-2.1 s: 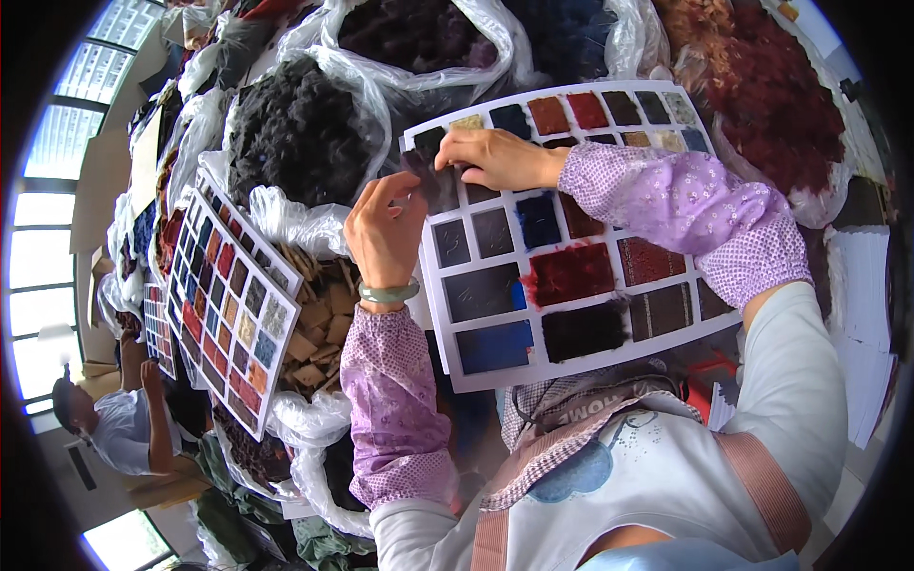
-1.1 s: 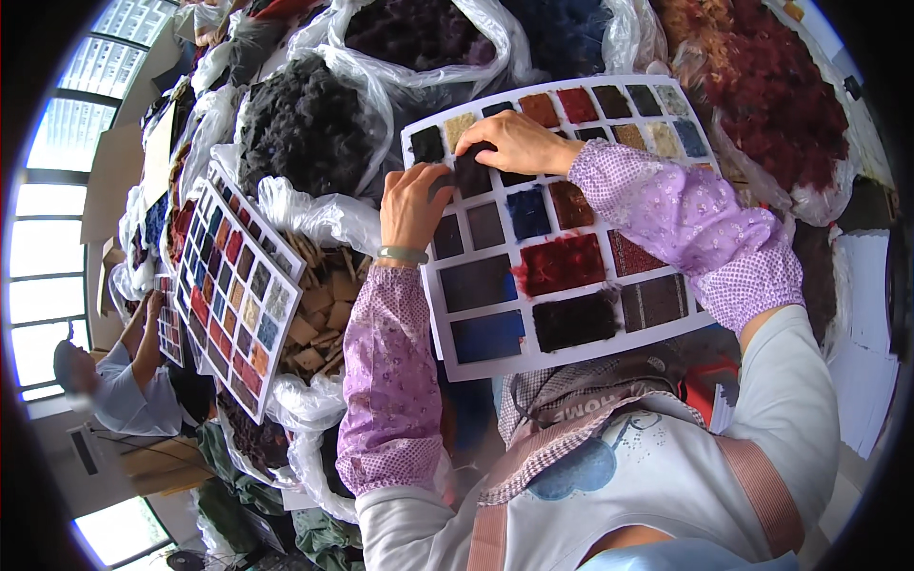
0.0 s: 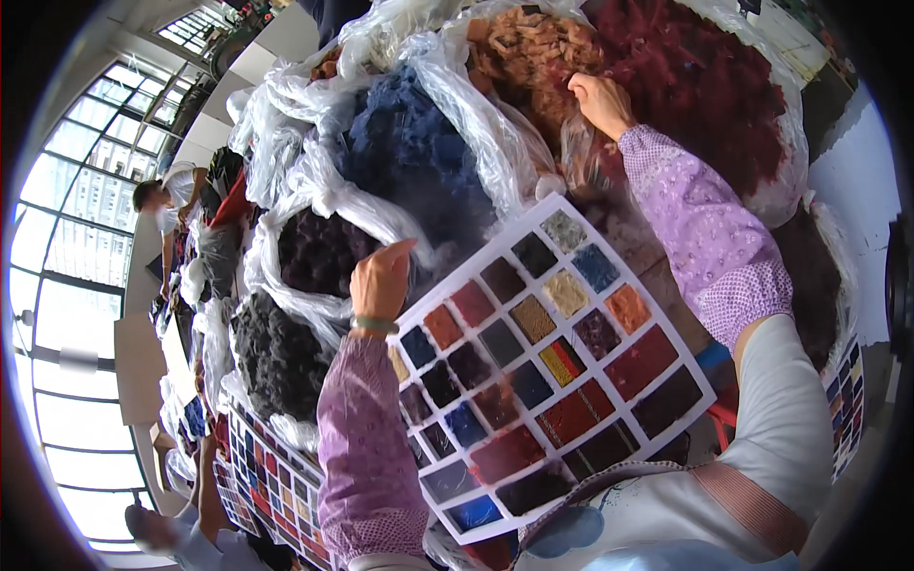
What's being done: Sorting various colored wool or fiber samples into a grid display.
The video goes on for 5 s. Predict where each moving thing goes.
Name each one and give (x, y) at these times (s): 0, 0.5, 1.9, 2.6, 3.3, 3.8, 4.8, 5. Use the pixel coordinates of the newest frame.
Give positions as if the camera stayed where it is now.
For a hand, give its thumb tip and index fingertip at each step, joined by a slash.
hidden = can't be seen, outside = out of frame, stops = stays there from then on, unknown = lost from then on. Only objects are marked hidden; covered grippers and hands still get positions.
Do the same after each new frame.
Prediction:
orange swatch: hidden (582, 39) (432, 443) (426, 431) stops
left hand: (402, 255)/(409, 243) (449, 160)/(446, 152) (437, 447)/(419, 427) (425, 444)/(403, 411) (707, 132)/(693, 101) (695, 102)/(692, 84) (710, 136)/(707, 128) (733, 156)/(730, 147)
right hand: (575, 86)/(571, 84) (593, 41)/(594, 32) (452, 440)/(449, 439) (653, 379)/(655, 373) (822, 317)/(826, 318) (823, 311)/(835, 295) (788, 201)/(788, 189) (806, 196)/(807, 186)

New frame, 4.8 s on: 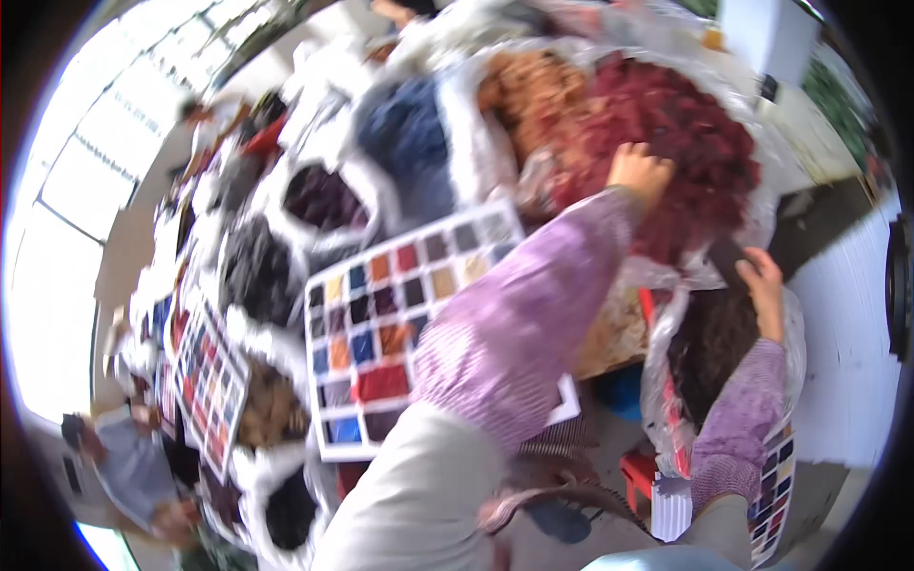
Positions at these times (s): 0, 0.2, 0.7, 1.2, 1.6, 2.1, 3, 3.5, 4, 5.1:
white swatch grid card: (208, 388) (208, 388) (208, 388) (208, 388) (208, 388) (208, 388) (209, 398) (377, 347) (413, 324) (413, 324)
large maroon swatch: hidden hidden (343, 378) (363, 380) (352, 366) (352, 366) (352, 366) hidden hidden hidden
large dark brown swatch: (730, 261) (752, 259) (404, 398) (348, 432) (349, 411) (361, 410) hidden hidden hidden hidden
left hand: (658, 184)/(659, 178) (660, 197)/(660, 188) (318, 390)/(312, 368) (348, 397)/(344, 375) (364, 441)/(340, 399) (375, 437)/(348, 394) (235, 470)/(221, 465) (275, 448)/(267, 425) (278, 399)/(262, 372) (723, 229)/(729, 216)
right hand: (737, 268)/(742, 258) (763, 272)/(769, 265) (412, 387)/(415, 377) (373, 451)/(356, 428) (373, 434)/(355, 420) (375, 423)/(347, 389) (239, 365)/(247, 353) (491, 227)/(485, 217) (661, 307)/(662, 298) (751, 401)/(762, 373)

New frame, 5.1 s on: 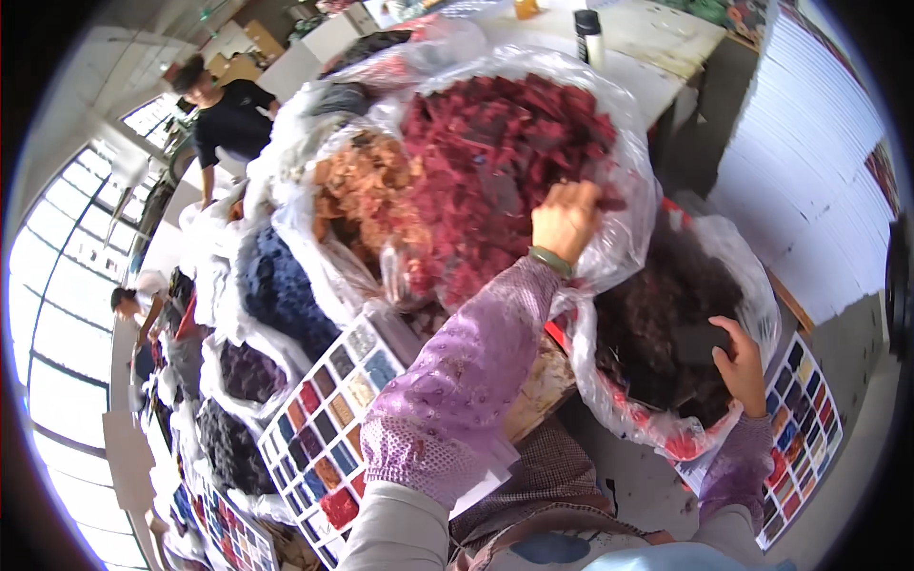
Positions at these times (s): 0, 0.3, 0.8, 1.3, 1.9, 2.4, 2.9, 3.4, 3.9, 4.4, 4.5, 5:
large maroon swatch: (607, 200) (470, 345) (288, 505) (320, 513) (321, 523) stops
large dark brown swatch: (700, 343) (696, 325) (426, 452) (336, 547) (348, 539) (340, 550) stops
blue swatch: hidden hidden hidden hidden hidden hidden hidden (283, 277) (260, 463) (293, 502) stops
orange swatch: hidden hidden hidden hidden hidden hidden hidden (387, 215) (303, 409) (306, 488) stops
left hand: (591, 214)/(589, 198) (562, 235)/(566, 218) (274, 495)/(275, 485) (314, 510)/(310, 500) (362, 531)/(328, 508) (296, 482)/(295, 467) (296, 274)/(298, 264) (286, 286)/(279, 273) (265, 462)/(263, 448) (297, 494)/(296, 485) (297, 490)/(294, 481) (308, 501)/(303, 490)
right hand: (717, 354)/(714, 322) (711, 324)/(704, 297) (474, 429)/(460, 417) (367, 537)/(357, 540) (376, 544)/(366, 536) (404, 300)/(403, 297) (389, 228)/(381, 221) (403, 212)/(398, 205) (308, 387)/(303, 380) (306, 471)/(306, 466) (309, 474)/(306, 468) (291, 448)/(294, 444)

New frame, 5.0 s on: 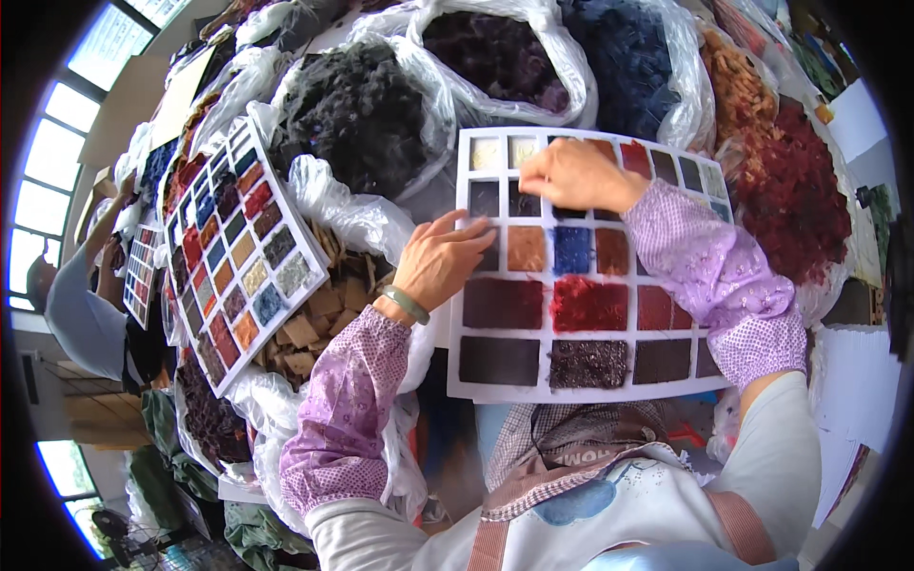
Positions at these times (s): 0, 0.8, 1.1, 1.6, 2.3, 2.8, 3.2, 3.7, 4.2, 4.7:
dark grey swatch: hidden hidden hidden (430, 123) (498, 198) (491, 198) stops
dark purple swatch: hidden hidden (551, 76) (546, 150) (534, 198) stops
black swatch: hidden hidden hidden hidden hidden hidden hidden (301, 469) (487, 154) (490, 154)
tan swatch: hidden hidden hidden hidden hidden hidden hidden (427, 169) (528, 151) (525, 155)
left hand: (473, 252)/(484, 234) (362, 62)/(360, 58) (348, 65)/(345, 56) (404, 110)/(420, 94) (484, 187)/(501, 175) (420, 331)/(425, 310) (363, 461)/(350, 453) (306, 467)/(298, 461) (474, 136)/(474, 129) (483, 169)/(493, 156)
right hand: (531, 174)/(532, 173) (542, 81)/(532, 62) (550, 87)/(558, 70) (539, 143)/(537, 122) (537, 192)/(538, 183) (426, 203)/(428, 201) (370, 281)/(353, 283) (457, 153)/(433, 132) (529, 145)/(526, 134) (540, 165)/(535, 153)

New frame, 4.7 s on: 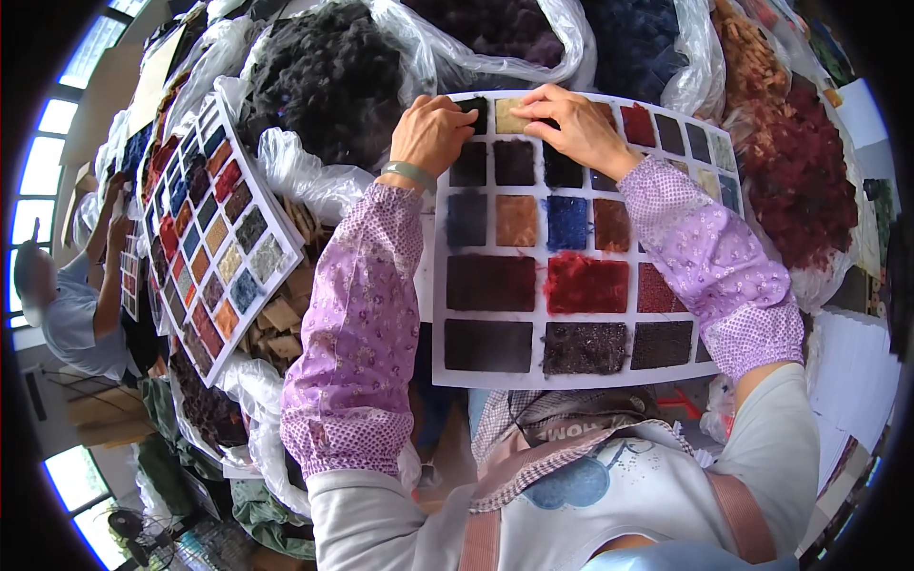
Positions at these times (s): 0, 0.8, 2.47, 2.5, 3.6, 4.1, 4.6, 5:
white swatch grid card: (214, 236) (217, 239) (578, 234) stops
large maroon swatch: hidden hidden hidden hidden hidden (453, 277) (496, 276) (494, 277)
large dark brown swatch: hidden hidden hidden hidden hidden (667, 311) (476, 336) (480, 345)
left hand: (466, 130)/(478, 115) (190, 349)/(170, 349) (778, 220)/(785, 215) (793, 224)/(797, 225) (829, 220)/(836, 208) (417, 243)/(425, 216) (483, 274)/(497, 235) (381, 327)/(382, 309)
right hand: (529, 126)/(523, 112) (296, 262)/(317, 267) (770, 340)/(785, 337) (770, 336)/(787, 333) (783, 386)/(789, 378) (706, 326)/(713, 305) (517, 360)/(513, 354) (421, 311)/(421, 310)

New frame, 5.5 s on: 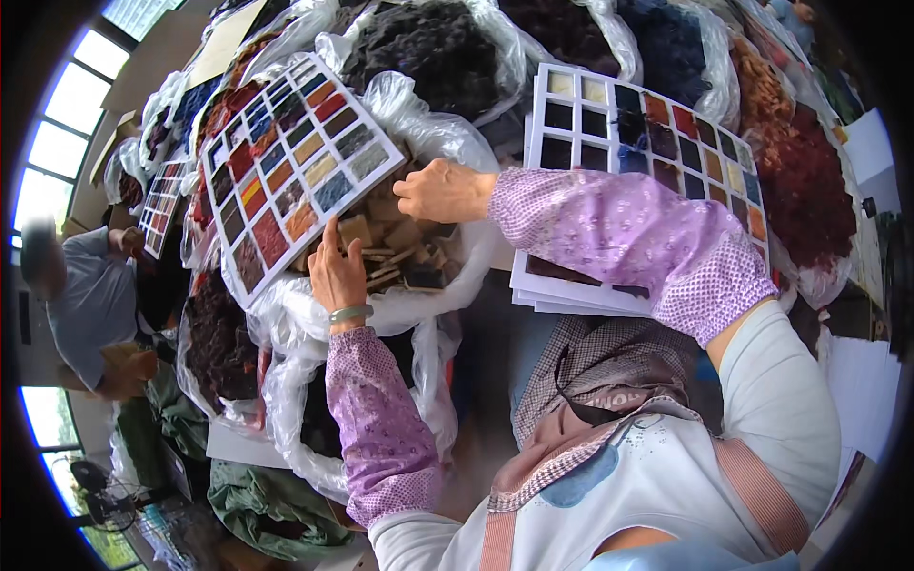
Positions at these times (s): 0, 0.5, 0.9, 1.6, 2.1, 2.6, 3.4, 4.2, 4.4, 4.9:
black swatch: hidden hidden hidden (327, 437) (527, 69) (570, 85) stops
left hand: (349, 248)/(335, 224) (367, 415)/(351, 406) (364, 428)/(358, 427) (334, 431)/(325, 432) (496, 73)/(498, 63) (558, 102)/(564, 84) (414, 24)/(402, 20) (417, 29)/(403, 28) (414, 30)/(404, 30) (394, 25)/(386, 23)
right hand: (424, 202)/(423, 197) (594, 74)/(593, 76) (587, 95)/(586, 85) (627, 82)/(618, 77) (614, 75)/(605, 71) (584, 48)/(576, 47) (600, 49)/(598, 39) (609, 144)/(613, 140) (602, 147)/(606, 144) (625, 151)/(613, 135)

